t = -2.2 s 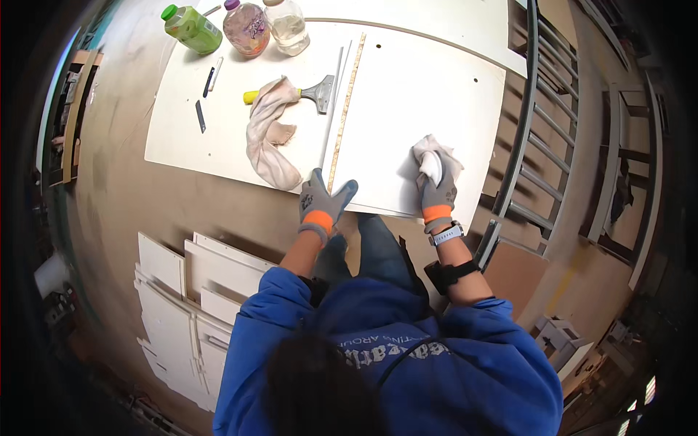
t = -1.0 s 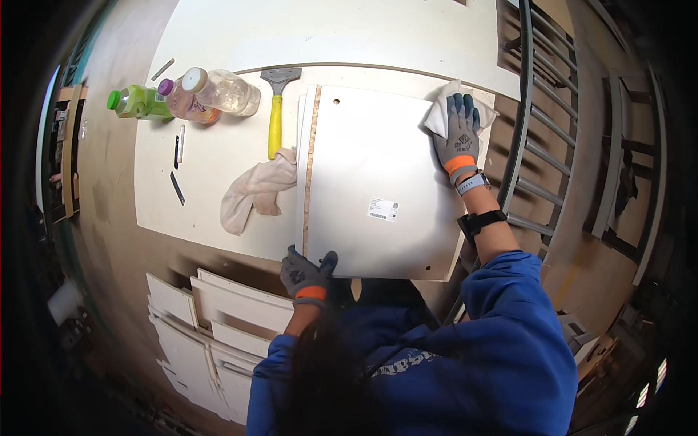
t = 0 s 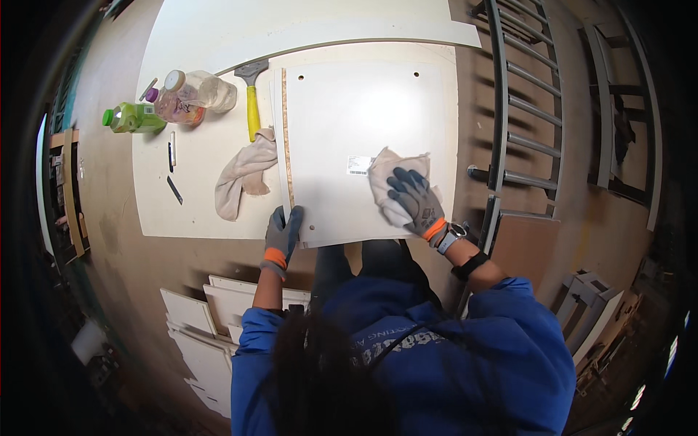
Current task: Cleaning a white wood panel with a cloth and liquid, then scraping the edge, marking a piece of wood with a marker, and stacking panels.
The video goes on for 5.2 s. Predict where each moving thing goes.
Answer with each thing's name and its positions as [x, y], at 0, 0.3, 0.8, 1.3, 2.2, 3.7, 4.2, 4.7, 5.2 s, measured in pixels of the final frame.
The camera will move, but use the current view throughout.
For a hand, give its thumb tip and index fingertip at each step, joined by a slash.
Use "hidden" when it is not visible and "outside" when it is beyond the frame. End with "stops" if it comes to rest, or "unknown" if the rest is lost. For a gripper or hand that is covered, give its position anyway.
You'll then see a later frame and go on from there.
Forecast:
square white wood panel: [365, 150] [360, 153] [373, 137] [462, 102] [374, 174] [380, 169] stops
off-white cloth: [396, 183] [466, 202] [418, 234] [450, 249] [472, 254] [405, 293] [403, 325] [438, 310] [403, 285]
yellow-handled scraper: [252, 96] [252, 96] [252, 96] [252, 96] [252, 96] [247, 89] [324, 122] [474, 213] [406, 238]
left hand: [299, 209]/[290, 210] [307, 206]/[283, 208] [308, 182]/[309, 165] [349, 204]/[305, 172] [343, 250]/[359, 236] [287, 118]/[281, 120] [432, 147]/[424, 145] [437, 241]/[451, 231] [410, 265]/[424, 237]
right hand: [400, 214]/[389, 193] [469, 189]/[477, 179] [416, 214]/[433, 206] [468, 234]/[467, 228] [498, 239]/[492, 232] [424, 284]/[428, 270] [440, 312]/[424, 309] [439, 302]/[461, 278] [380, 295]/[401, 257]

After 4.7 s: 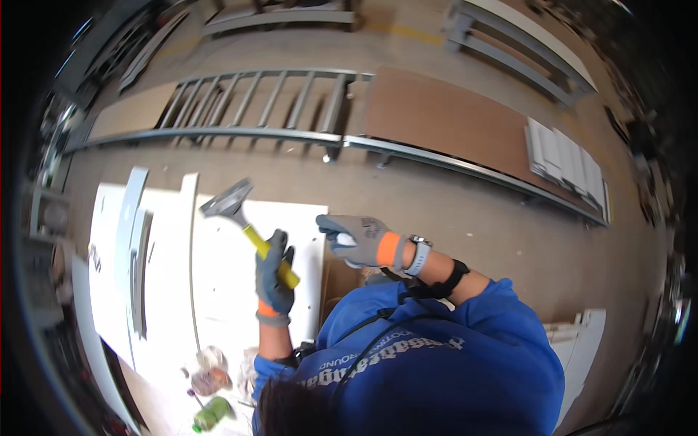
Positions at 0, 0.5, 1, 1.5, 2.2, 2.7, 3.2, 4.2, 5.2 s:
off-white cloth: [349, 246] [311, 282] [382, 232] [415, 205] [400, 194] [383, 190] hidden hidden hidden
yellow-handled scraper: [251, 231] [251, 288] [310, 251] [347, 222] [333, 222] [318, 223] [272, 218] [225, 208] [216, 291]
left hand: [269, 259]/[274, 241] [278, 283]/[266, 268] [338, 259]/[324, 241] [290, 270]/[258, 278] [295, 273]/[263, 279] [296, 273]/[264, 279] [301, 267]/[270, 273] [302, 270]/[274, 279] [298, 263]/[270, 272]
right hand: [332, 250]/[320, 226] [310, 303]/[292, 280] [353, 272]/[340, 249] [386, 240]/[362, 218] [377, 231]/[351, 219] [355, 229]/[334, 219] [309, 222]/[291, 210] [247, 190]/[232, 200] [214, 261]/[215, 282]

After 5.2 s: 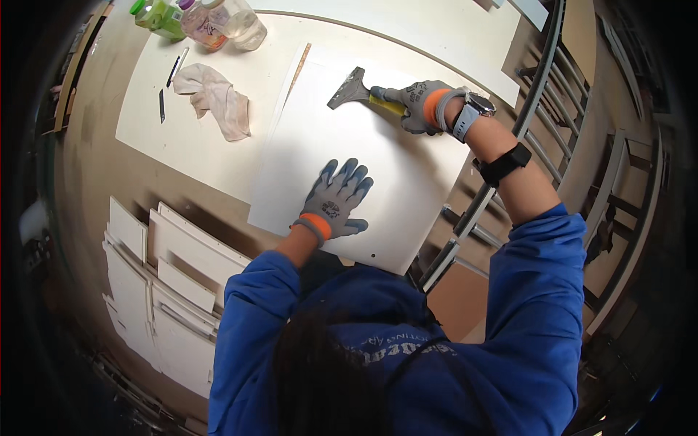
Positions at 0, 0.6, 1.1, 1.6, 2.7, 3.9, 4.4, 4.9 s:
square white wood panel: [365, 169] [365, 169] [356, 169] [344, 185] [347, 165] [359, 177] stops
off-white cloth: hidden [402, 130] [339, 239] [294, 319] [295, 288] hidden [459, 328] [481, 276]
yellow-handled scraper: [369, 98] [319, 75] [341, 230] [268, 245] [271, 206] [385, 279] [416, 284] [415, 267]
left hand: [362, 223]/[364, 178] [355, 208]/[349, 172] [255, 213]/[256, 210] [243, 209]/[248, 206] [274, 214]/[261, 216] [270, 207]/[261, 207] [258, 196]/[248, 206] [253, 208]/[252, 208]
right hand: [414, 118]/[381, 94] [357, 112]/[337, 80] [332, 274]/[352, 234] [253, 287]/[272, 259] [255, 237]/[281, 205] [357, 300]/[385, 288] [420, 314]/[423, 287] [441, 286]/[421, 266]

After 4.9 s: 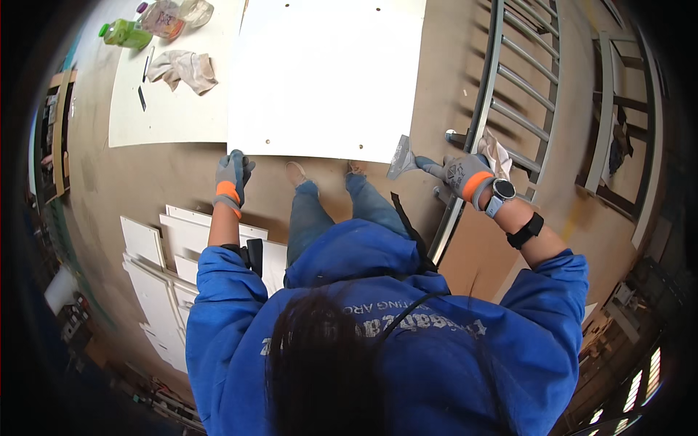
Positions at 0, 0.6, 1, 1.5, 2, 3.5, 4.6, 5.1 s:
off-white cloth: [494, 155] [435, 116] [325, 88] [230, 148] [268, 74] [174, 98] [161, 111] [162, 125]
yellow-handled scraper: [418, 163] [362, 147] [275, 132] [197, 180] [193, 126] [166, 99] stops
left hand: [237, 151]/[238, 154] [261, 222]/[267, 224] [264, 227]/[270, 227] [189, 172]/[201, 161] [184, 108]/[186, 108] [160, 73]/[175, 55] [141, 151]/[160, 96] [122, 118]/[141, 96]
right hand: [453, 177]/[424, 161] [388, 147]/[354, 141] [297, 132]/[271, 128] [208, 198]/[192, 161] [300, 16]/[287, 23] [186, 129]/[183, 90] [155, 122]/[160, 93] [219, 72]/[196, 65]

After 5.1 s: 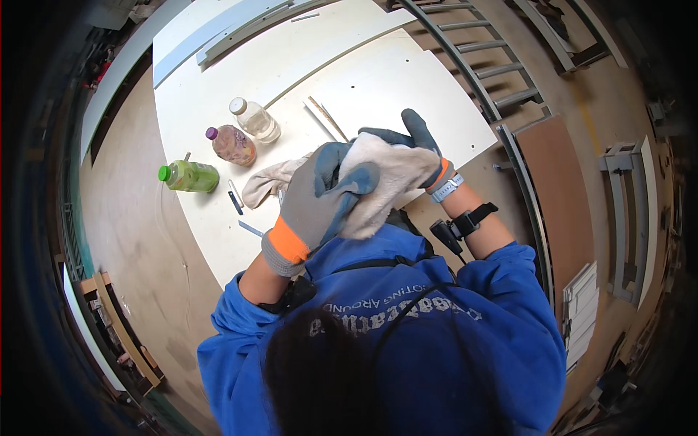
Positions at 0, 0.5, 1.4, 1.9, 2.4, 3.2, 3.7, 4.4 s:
off-white cloth: [382, 180] [343, 170] [489, 205] [484, 93] [346, 166] [431, 125] [425, 134] [413, 145]
clear bottle with white cap: [256, 121] [256, 121] [259, 115] [239, 206] [240, 291] [402, 170] [406, 183] [389, 193]
left hand: [366, 171]/[353, 160] [313, 152]/[302, 156] [273, 115]/[248, 116] [248, 214]/[225, 203] [244, 300]/[223, 284] [409, 198]/[373, 154] [411, 208]/[377, 176] [401, 219]/[357, 191]
right hand: [401, 125]/[359, 137] [366, 168]/[343, 149] [513, 200]/[494, 185] [474, 90]/[481, 100] [354, 143]/[337, 159] [440, 162]/[444, 119] [437, 165]/[429, 127] [426, 141]/[403, 127]

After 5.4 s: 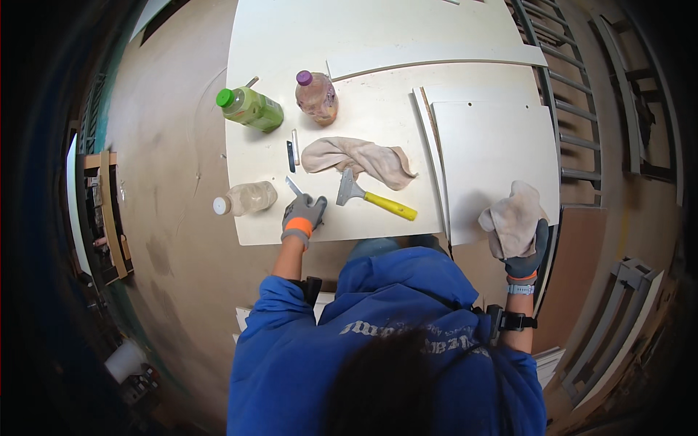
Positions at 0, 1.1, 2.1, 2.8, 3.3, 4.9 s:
off-white cloth: [513, 220] [527, 304] [545, 281] [562, 258] [554, 226] [481, 117]
long beige rag: [360, 159] [510, 111] [427, 149] [385, 74] [383, 136] [383, 136]
left hand: [317, 199]/[305, 197] [510, 150]/[511, 129] [426, 191]/[428, 172] [399, 101]/[395, 87] [480, 168]/[470, 132] [479, 183]/[463, 152]
right hand: [542, 225]/[526, 205] [543, 317]/[537, 294] [561, 288]/[553, 271] [583, 267]/[572, 249] [548, 223]/[550, 221] [477, 128]/[483, 103]

